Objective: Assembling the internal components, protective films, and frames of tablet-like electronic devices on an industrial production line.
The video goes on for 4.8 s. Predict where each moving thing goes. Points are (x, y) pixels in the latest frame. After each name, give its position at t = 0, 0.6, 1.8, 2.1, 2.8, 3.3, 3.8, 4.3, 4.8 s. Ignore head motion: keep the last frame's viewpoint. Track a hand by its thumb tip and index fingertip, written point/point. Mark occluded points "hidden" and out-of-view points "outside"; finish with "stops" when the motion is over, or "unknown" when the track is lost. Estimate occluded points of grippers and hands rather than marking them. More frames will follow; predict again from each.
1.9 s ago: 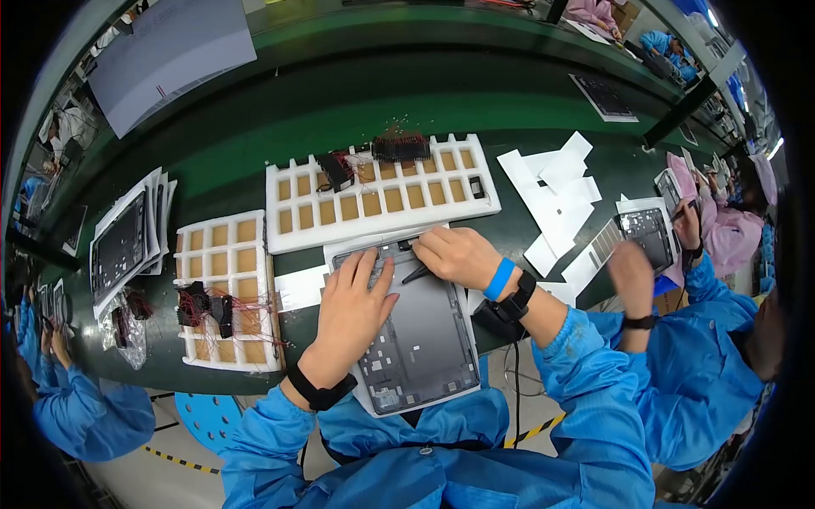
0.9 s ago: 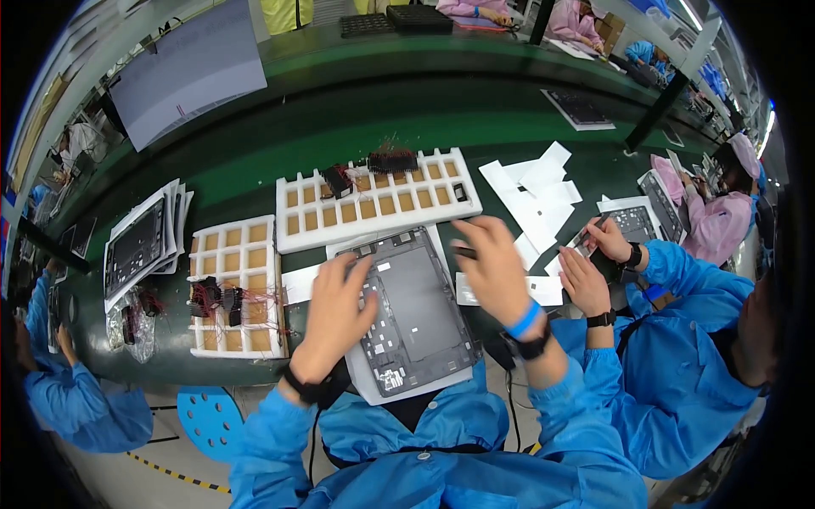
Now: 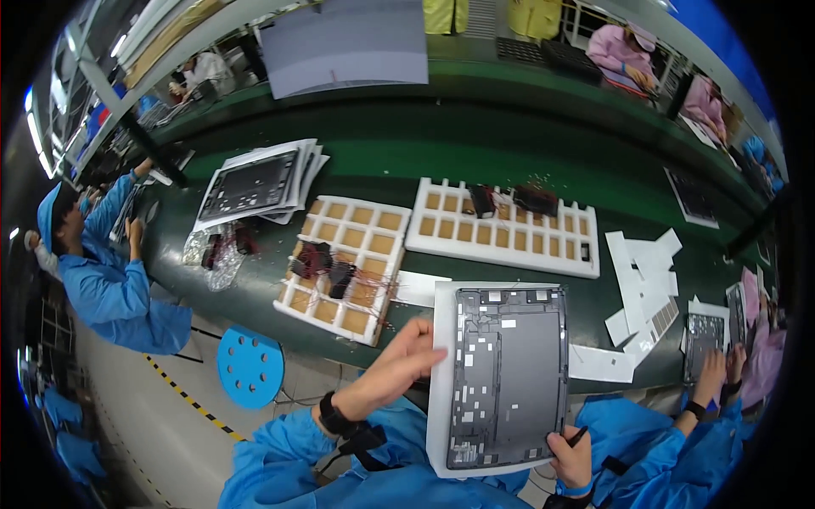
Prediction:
gray tablet housing on white sheet: (506, 377) (280, 180) (255, 171) (260, 167) stops
gray tablet housing on white sheet: (704, 345) (704, 345) (704, 345) (704, 345) (704, 345) (704, 345) (704, 345) (589, 173) (586, 166)
black tweezers: (574, 440) (557, 383) (551, 394) (553, 397) (581, 337) (570, 326) (609, 211) (584, 200) (561, 191)
left hand: (441, 352)/(443, 330) (226, 193)/(228, 190) (213, 209)/(202, 215) (209, 204)/(196, 204) (437, 327)/(435, 321) (444, 334)/(441, 331) (451, 334)/(447, 333) stops
right hand: (550, 431)/(538, 435) (544, 371)/(519, 381) (537, 380)/(518, 391) (534, 385)/(520, 391) (582, 332)/(584, 325) (571, 328)/(576, 323) (607, 211)/(610, 212) (587, 210)/(585, 201) (591, 203)/(591, 202)

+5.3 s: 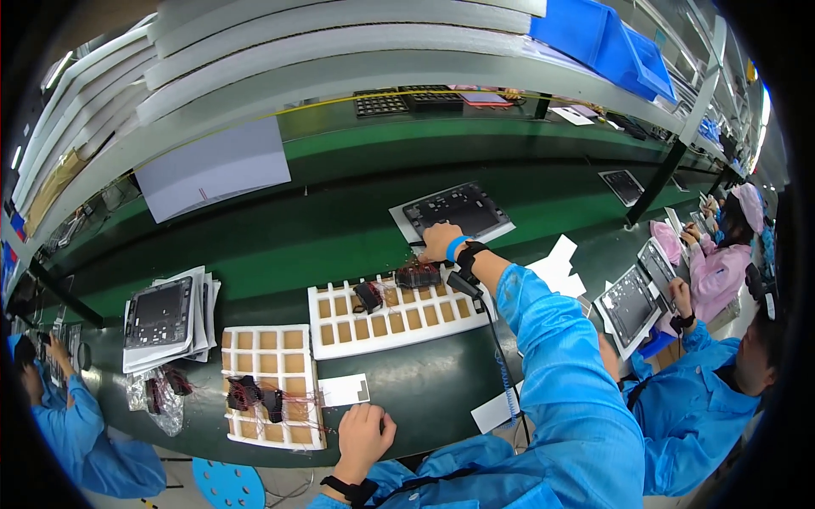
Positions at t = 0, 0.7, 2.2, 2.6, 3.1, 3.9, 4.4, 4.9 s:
gray tablet housing on white sheet: (452, 214) (456, 200) (428, 419) (423, 420) (427, 421) stops
black tweezers: (419, 243) (500, 194) (489, 410) (499, 358) (477, 300) (429, 372) (400, 388) (406, 390)
small black wired speaker: (479, 305) (479, 305) (479, 305) (479, 305) (481, 312) (412, 372) (396, 371) (400, 370)
left hand: (385, 415)/(379, 418) (388, 413)/(383, 415) (385, 402)/(390, 392) (385, 406)/(373, 394) (389, 420)/(380, 402) (394, 404)/(391, 390) stops
right hand: (423, 257)/(432, 243) (501, 203)/(499, 191) (475, 417)/(479, 411) (488, 360)/(495, 361) (480, 306)/(488, 307) (421, 377)/(425, 370) (414, 377)/(408, 372) (419, 388)/(408, 369)

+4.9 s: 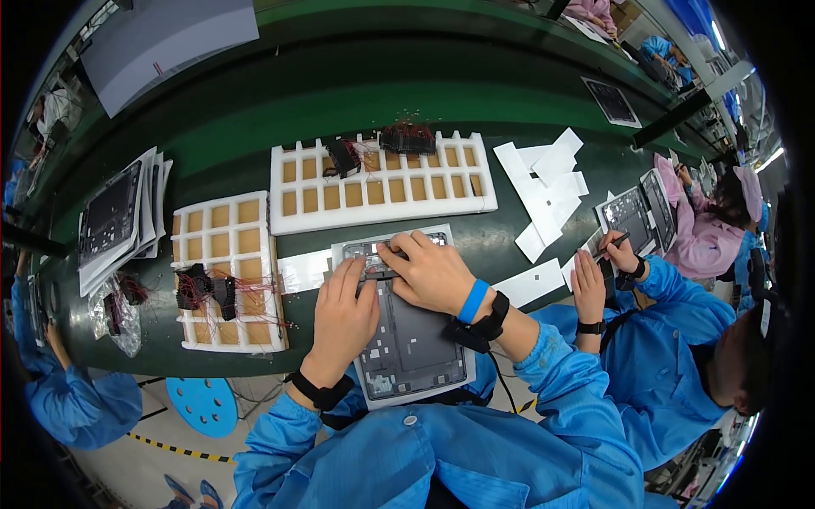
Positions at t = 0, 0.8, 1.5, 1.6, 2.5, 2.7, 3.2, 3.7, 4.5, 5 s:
black tweezers: (382, 275) (477, 297) (436, 332) (435, 333) (413, 268) (445, 254) (512, 348) (421, 257) (479, 244) (478, 276)
small black wired speaker: hidden (338, 158) (418, 312) (417, 312) (420, 242) (421, 240) (421, 240) (421, 241) (369, 178) (369, 178)
left hand: (371, 297)/(370, 280) (344, 173)/(332, 163) (408, 317)/(412, 307) (409, 320)/(413, 309) (394, 286)/(400, 255) (404, 280)/(414, 244) (358, 244)/(365, 231) (402, 272)/(410, 244) (327, 220)/(323, 203) (224, 284)/(224, 276)
right hand: (398, 274)/(386, 250) (468, 302)/(465, 291) (440, 319)/(435, 297) (435, 322)/(430, 301) (431, 259)/(428, 247) (453, 257)/(447, 239) (493, 337)/(498, 349) (438, 246)/(439, 241) (457, 240)/(457, 235) (458, 273)/(456, 275)

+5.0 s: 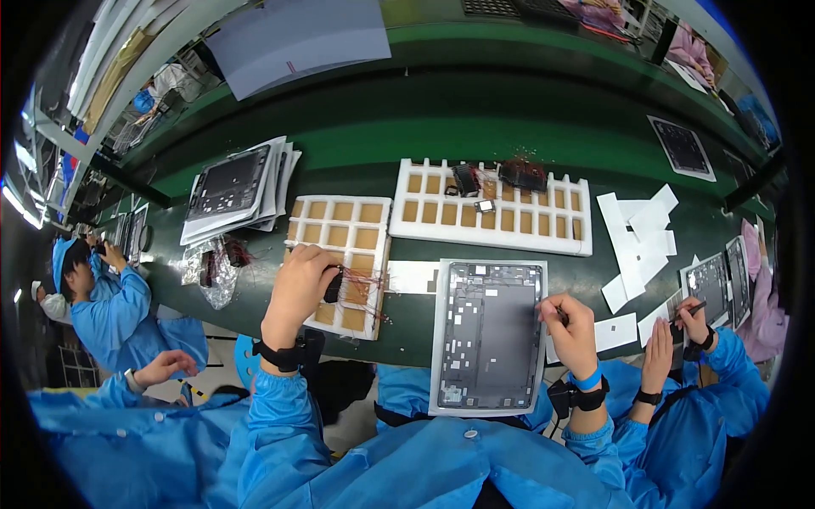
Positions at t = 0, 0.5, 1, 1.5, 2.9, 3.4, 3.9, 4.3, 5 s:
gray tablet housing on white sheet: (489, 336) (489, 336) (488, 337) (495, 314) (511, 355) (512, 331) (516, 331) (513, 306) (424, 113)
black tweezers: (562, 316) (563, 316) (559, 313) (482, 338) (516, 297) (536, 367) (540, 371) (554, 333) (535, 329)
small black wired speaker: hidden (332, 258) (322, 252) (460, 324) hidden hidden hidden hidden hidden
left hand: (332, 270)/(334, 263) (333, 261)/(332, 251) (325, 257)/(322, 240) (446, 324)/(450, 300) (478, 280)/(485, 263) (470, 264)/(467, 254) (464, 253)/(456, 251) (426, 219)/(427, 221) (362, 119)/(366, 122)
right hand: (545, 309)/(542, 311) (544, 307)/(542, 312) (540, 307)/(539, 311) (485, 344)/(467, 329) (524, 303)/(526, 275) (533, 362)/(521, 374) (529, 369)/(521, 375) (545, 332)/(531, 345) (532, 329)/(541, 333)

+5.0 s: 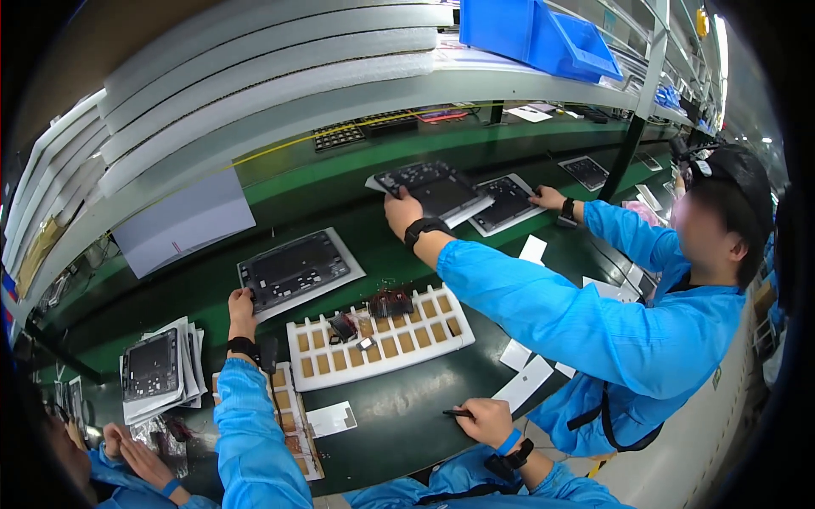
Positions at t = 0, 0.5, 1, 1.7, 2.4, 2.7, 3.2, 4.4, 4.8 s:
gray tablet housing on white sheet: (295, 270) (272, 285) stops
gray tablet housing on white sheet: (430, 190) (430, 190) (430, 190) (430, 190) (430, 190) (430, 190) (430, 190) (368, 248) (364, 248)
black tweezers: (458, 414) (459, 414) (439, 407) (480, 393) (490, 397) (488, 335) hidden hidden hidden
left hand: (247, 284)/(251, 285) (246, 291)/(250, 286) (313, 453)/(313, 450) (485, 449)/(483, 418) (402, 433)/(394, 409) (378, 436)/(362, 412) (370, 436)/(356, 412) (374, 436)/(361, 444) (375, 436)/(362, 445)
right hand: (456, 414)/(466, 414) (452, 415)/(470, 416) (445, 410)/(437, 402) (482, 398)/(476, 383) (484, 395)/(492, 398) (476, 338)/(474, 331) (499, 245)/(524, 211) (352, 295)/(359, 268) (360, 288)/(358, 271)

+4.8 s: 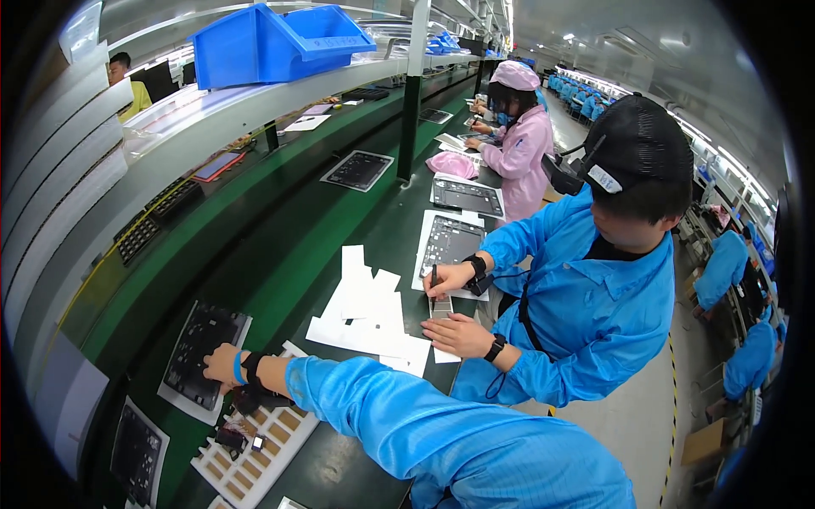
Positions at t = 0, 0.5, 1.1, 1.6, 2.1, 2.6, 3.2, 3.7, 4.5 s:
gray tablet housing on white sheet: (205, 354) (205, 358) (192, 343) (328, 495) (347, 493) outside (372, 502) stops
black tweezers: hidden hidden hidden hidden (410, 450) (387, 478) (421, 462) (419, 455) (380, 457)
left hand: outside outside outside outside outside/(312, 505) outside (308, 508)/(298, 499) (307, 501)/(282, 492) (276, 439)/(270, 432)
right hand: (229, 390)/(216, 374) (226, 365)/(225, 361) (204, 333)/(205, 328) (376, 476)/(355, 481) (401, 462)/(391, 451) (380, 492)/(374, 484) (411, 476)/(410, 475) (413, 474)/(402, 468) (379, 467)/(389, 457)

